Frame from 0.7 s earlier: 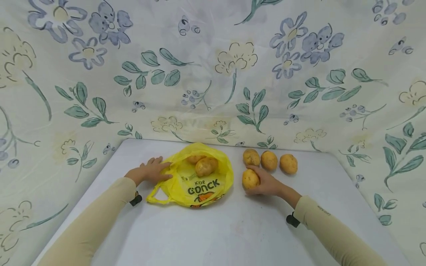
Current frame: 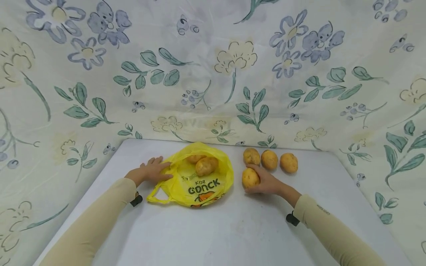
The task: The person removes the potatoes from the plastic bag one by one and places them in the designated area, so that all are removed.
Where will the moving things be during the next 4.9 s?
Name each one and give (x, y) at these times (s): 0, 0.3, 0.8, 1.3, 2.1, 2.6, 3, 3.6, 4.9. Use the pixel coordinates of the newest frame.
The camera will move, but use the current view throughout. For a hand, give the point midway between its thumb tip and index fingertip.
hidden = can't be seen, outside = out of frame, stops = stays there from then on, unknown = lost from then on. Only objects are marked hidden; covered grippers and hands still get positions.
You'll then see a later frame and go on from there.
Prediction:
right hand: (234, 176) (234, 176) (234, 176) (236, 175) (266, 163) (276, 161) (279, 162) (281, 162) (266, 152)

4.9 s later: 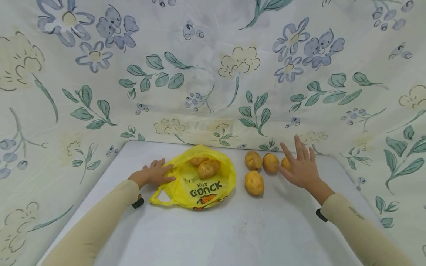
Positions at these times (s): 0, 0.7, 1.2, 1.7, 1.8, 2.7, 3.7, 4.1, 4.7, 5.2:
right hand: (268, 154) (244, 154) (228, 157) (219, 165) unknown

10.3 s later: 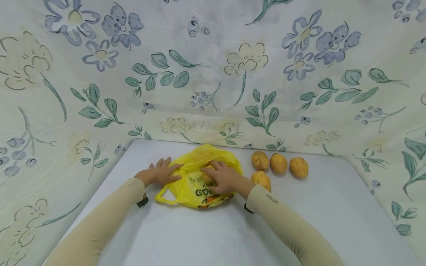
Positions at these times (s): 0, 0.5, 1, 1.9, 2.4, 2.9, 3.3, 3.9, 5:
yellow-brown potato: (209, 176) (207, 180) (205, 185) (202, 189) (201, 189) (201, 193) (198, 194) (202, 185) (279, 170)
right hand: (193, 178) (190, 182) (187, 188) (185, 189) (185, 189) (184, 194) (184, 196) (186, 186) (259, 169)

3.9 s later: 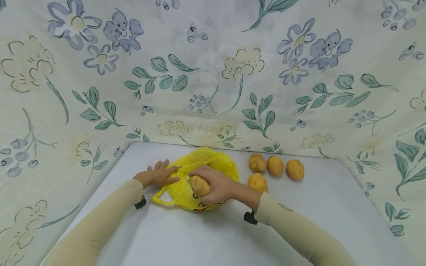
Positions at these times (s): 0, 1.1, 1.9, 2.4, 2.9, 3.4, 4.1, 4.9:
yellow-brown potato: (200, 185) (275, 172) (279, 185) stops
left hand: (169, 173) (170, 173) (170, 173) (171, 167) (179, 167) (179, 162) (179, 167) (179, 167)
right hand: (184, 187) (256, 170) (261, 183) (265, 177) (257, 175) (233, 176) (202, 180) (189, 178)

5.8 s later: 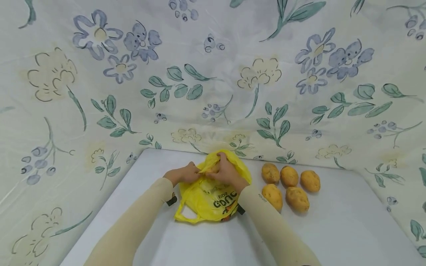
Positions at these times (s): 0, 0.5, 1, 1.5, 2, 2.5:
yellow-brown potato: (213, 171) (212, 180) (205, 205) (227, 188) (278, 172) (312, 181)
left hand: (193, 174) (193, 174) (192, 176) (195, 181) (193, 188) unknown
right hand: (202, 163) (197, 176) (191, 202) (209, 188) (257, 169) (291, 174)

